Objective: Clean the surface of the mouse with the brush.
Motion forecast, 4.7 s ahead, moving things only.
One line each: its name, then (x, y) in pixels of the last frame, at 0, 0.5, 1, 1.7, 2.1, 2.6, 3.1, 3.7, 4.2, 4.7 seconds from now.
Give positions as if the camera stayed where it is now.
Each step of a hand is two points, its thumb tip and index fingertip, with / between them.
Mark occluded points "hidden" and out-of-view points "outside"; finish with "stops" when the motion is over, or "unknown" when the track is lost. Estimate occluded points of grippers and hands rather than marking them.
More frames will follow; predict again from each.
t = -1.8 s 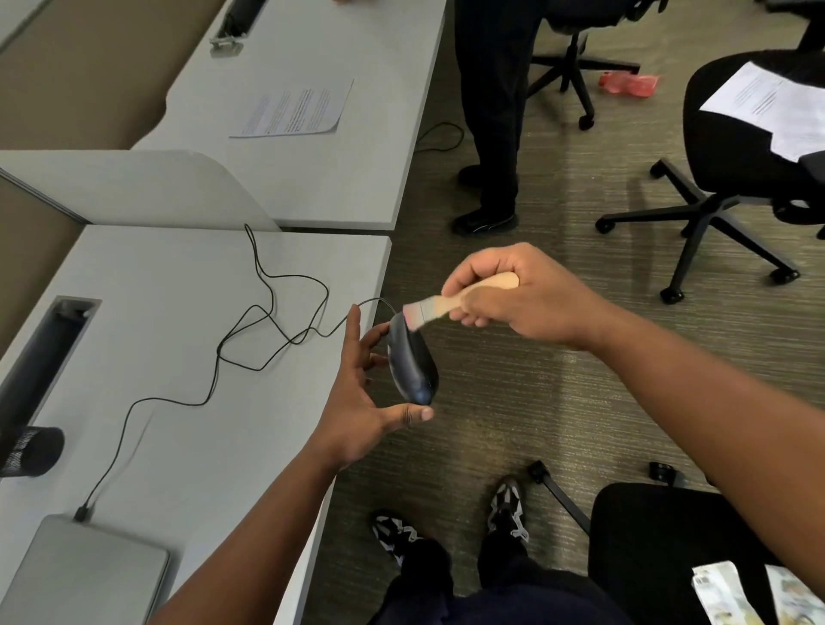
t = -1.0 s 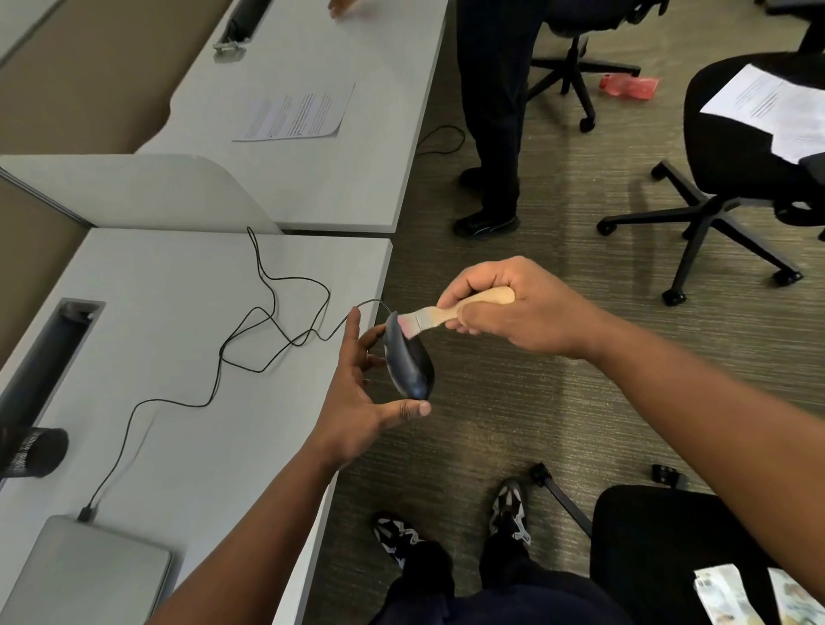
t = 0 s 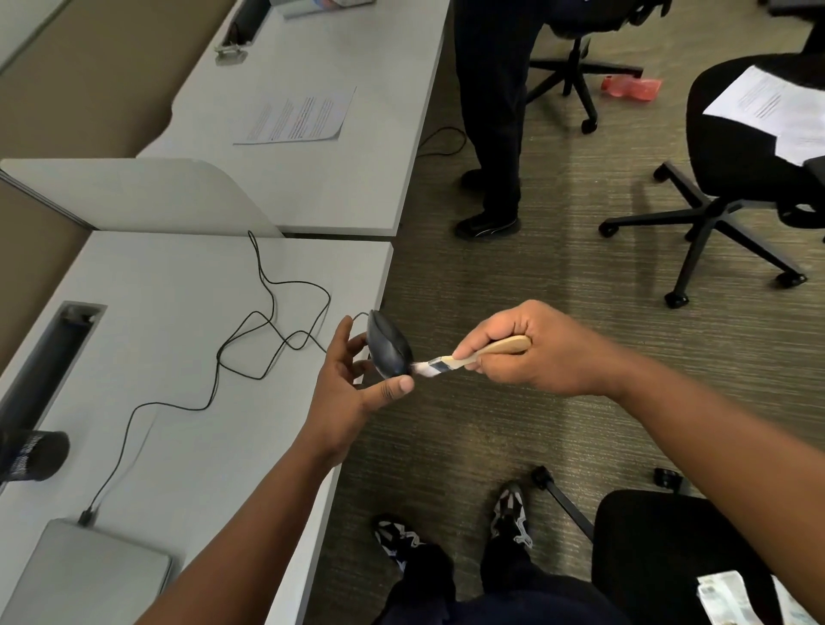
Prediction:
black wired mouse: (389, 345) (391, 342) (396, 347) (411, 367) (406, 362) (414, 376) (413, 383) (409, 376) (401, 364) (410, 376)
small wooden-handled brush: (470, 356) (458, 356) (469, 350) (457, 332) (456, 332) (439, 306) (428, 325) (428, 343) (431, 378) (448, 334)
left hand: (412, 389)/(358, 314) (423, 389)/(372, 321) (428, 405)/(351, 305) (430, 414)/(345, 293) (432, 407)/(343, 294) (433, 427)/(359, 296) (430, 430)/(357, 297) (429, 420)/(354, 292) stops
right hand: (478, 363)/(454, 362) (458, 360)/(447, 349) (494, 343)/(483, 339) (450, 335)/(445, 339) (448, 335)/(441, 338) (429, 320)/(420, 316) (420, 338)/(413, 340) (420, 352)/(415, 357) (424, 375)/(425, 389) (440, 337)/(438, 344)

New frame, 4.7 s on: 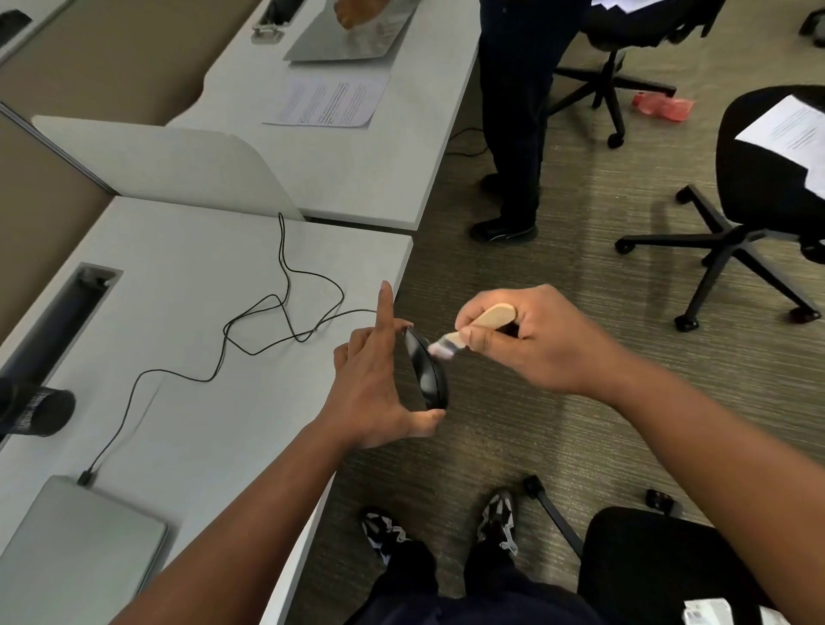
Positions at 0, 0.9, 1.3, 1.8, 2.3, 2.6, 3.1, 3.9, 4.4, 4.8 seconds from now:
small wooden-handled brush: (472, 331) (469, 358) (472, 366) (459, 334) (461, 359) (489, 332) (491, 342) (512, 314) (465, 325) (449, 312)
left hand: (445, 413)/(378, 281) (440, 430)/(385, 290) (441, 424)/(378, 286) (444, 418)/(379, 283) (440, 413)/(378, 281) (439, 418)/(393, 293) (439, 425)/(403, 305) (447, 425)/(419, 314) (438, 423)/(380, 296) (437, 434)/(392, 305)
right hand: (464, 333)/(461, 340) (462, 349)/(460, 362) (464, 351)/(460, 366) (457, 336)/(451, 352) (460, 359)/(458, 375) (489, 327)/(477, 334) (489, 337)/(477, 343) (508, 309)/(498, 310) (460, 314)/(455, 333) (445, 302)/(438, 319)

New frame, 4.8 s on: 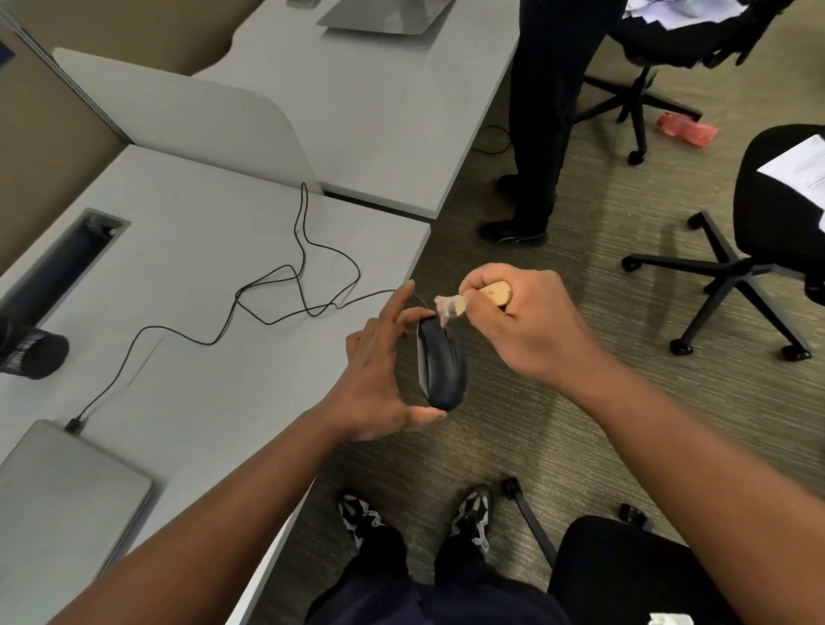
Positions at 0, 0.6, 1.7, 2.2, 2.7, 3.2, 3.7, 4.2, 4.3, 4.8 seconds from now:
black wired mouse: (442, 363) (441, 368) (447, 370) (446, 381) (449, 377) (446, 372) (448, 376) (449, 388) (449, 387) (451, 395)
small wooden-handled brush: (473, 302) (481, 288) (479, 319) (475, 306) (487, 296) (501, 306) (513, 297) (496, 304) (502, 298) (491, 310)
left hand: (440, 422)/(413, 289) (438, 427)/(410, 294) (441, 425)/(420, 289) (437, 433)/(418, 302) (439, 429)/(414, 298) (435, 424)/(409, 299) (433, 431)/(414, 305) (434, 441)/(419, 314) (434, 441)/(420, 314) (435, 444)/(430, 317)
right hand: (470, 292)/(461, 307) (476, 287)/(466, 289) (459, 300)/(470, 312) (460, 305)/(466, 308) (471, 296)/(477, 300) (501, 281)/(494, 298) (504, 271)/(504, 290) (486, 295)/(489, 302) (497, 286)/(497, 296) (473, 303)/(483, 312)

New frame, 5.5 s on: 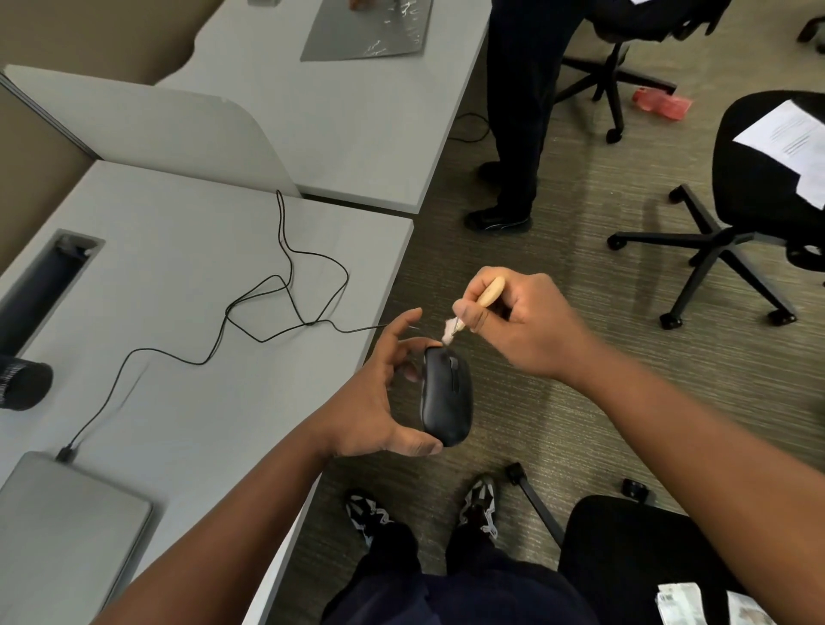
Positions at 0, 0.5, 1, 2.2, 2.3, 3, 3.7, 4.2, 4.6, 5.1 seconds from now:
black wired mouse: (446, 396) (447, 396) (446, 396) (442, 397) (442, 396) (448, 393) (444, 393) (446, 397) (444, 393) (432, 371)
small wooden-handled brush: (473, 308) (473, 313) (476, 315) (495, 307) (498, 299) (485, 316) (485, 310) (483, 305) (474, 309) (476, 317)
left hand: (433, 445)/(421, 317) (436, 445)/(423, 316) (434, 448)/(421, 318) (426, 456)/(411, 329) (427, 456)/(412, 328) (435, 444)/(426, 315) (432, 444)/(424, 316) (432, 451)/(425, 319) (434, 448)/(423, 317) (434, 431)/(409, 299)
right hand: (456, 302)/(467, 313) (458, 302)/(469, 312) (460, 299)/(471, 311) (487, 279)/(494, 295) (488, 277)/(496, 291) (467, 291)/(482, 306) (467, 299)/(478, 311) (465, 296)/(475, 308) (462, 302)/(469, 311) (470, 308)/(461, 320)

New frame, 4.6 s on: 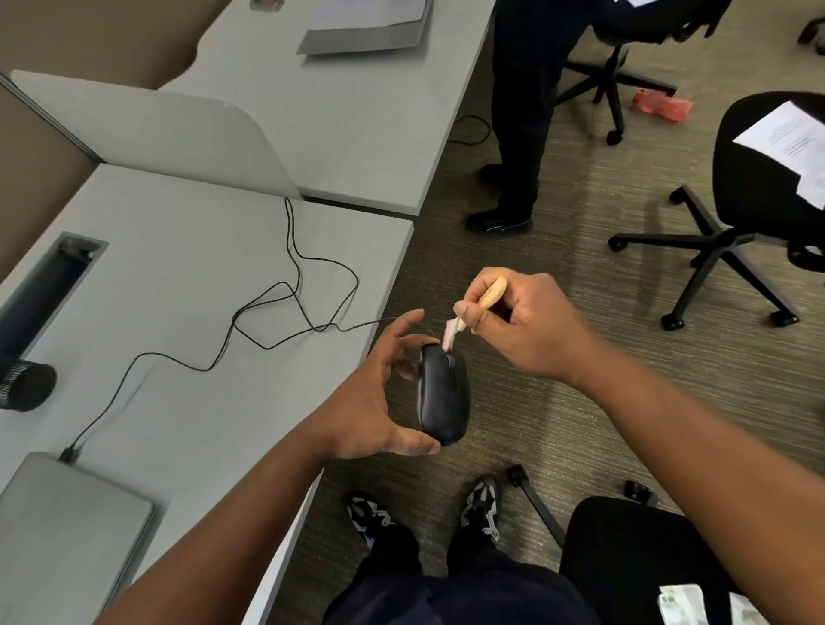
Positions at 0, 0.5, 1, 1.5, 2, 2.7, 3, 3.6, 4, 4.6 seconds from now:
black wired mouse: (443, 393) (432, 371) (424, 360) (426, 359) (419, 356) (424, 347) (418, 345) (411, 336) stops
small wooden-handled brush: (473, 309) (474, 316) (461, 324) (458, 310) (476, 324) (467, 287) (474, 283) (463, 312) (441, 318) (478, 339)
left hand: (433, 448)/(423, 317) (434, 431)/(409, 300) (434, 421)/(398, 292) (437, 422)/(400, 295) (431, 417)/(386, 295) (435, 410)/(390, 298) (432, 402)/(388, 296) (431, 390)/(388, 291) (432, 389)/(379, 286) (433, 388)/(381, 281)
right hand: (460, 302)/(467, 311) (469, 308)/(460, 320) (460, 316)/(446, 326) (460, 307)/(447, 319) (474, 308)/(461, 318) (468, 290)/(457, 289) (473, 287)/(461, 288) (465, 312)/(452, 315) (443, 321)/(430, 320) (480, 337)/(467, 339)

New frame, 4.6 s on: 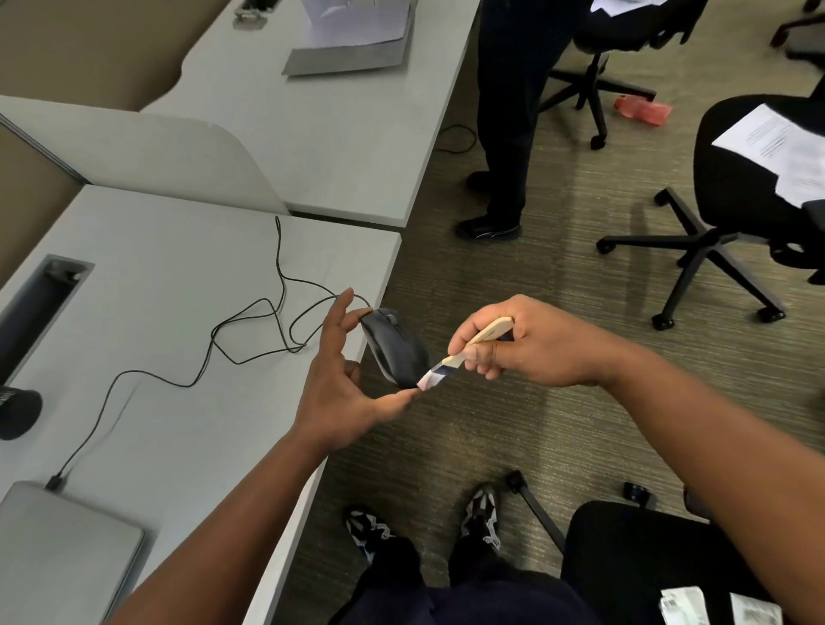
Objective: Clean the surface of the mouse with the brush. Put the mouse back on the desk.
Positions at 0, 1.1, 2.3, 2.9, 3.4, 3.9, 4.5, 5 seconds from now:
black wired mouse: (396, 348) (415, 370) (342, 335) (285, 338) (246, 343) (219, 317) stops
small wooden-handled brush: (465, 352) (466, 316) (379, 310) (327, 315) (283, 320) (248, 296) (245, 291) (205, 268)
left hand: (422, 403)/(367, 298) (427, 431)/(399, 324) (349, 382)/(288, 326) (253, 344)/(250, 353) (183, 344)/(188, 349) (134, 340)/(141, 346) (166, 346)/(162, 348) (163, 368)/(132, 362)
right hand: (467, 350)/(455, 353) (469, 322)/(456, 318) (350, 368)/(358, 306) (307, 366)/(315, 320) (269, 370)/(273, 327) (244, 343)/(242, 305) (237, 338)/(240, 303) (207, 281)/(204, 268)

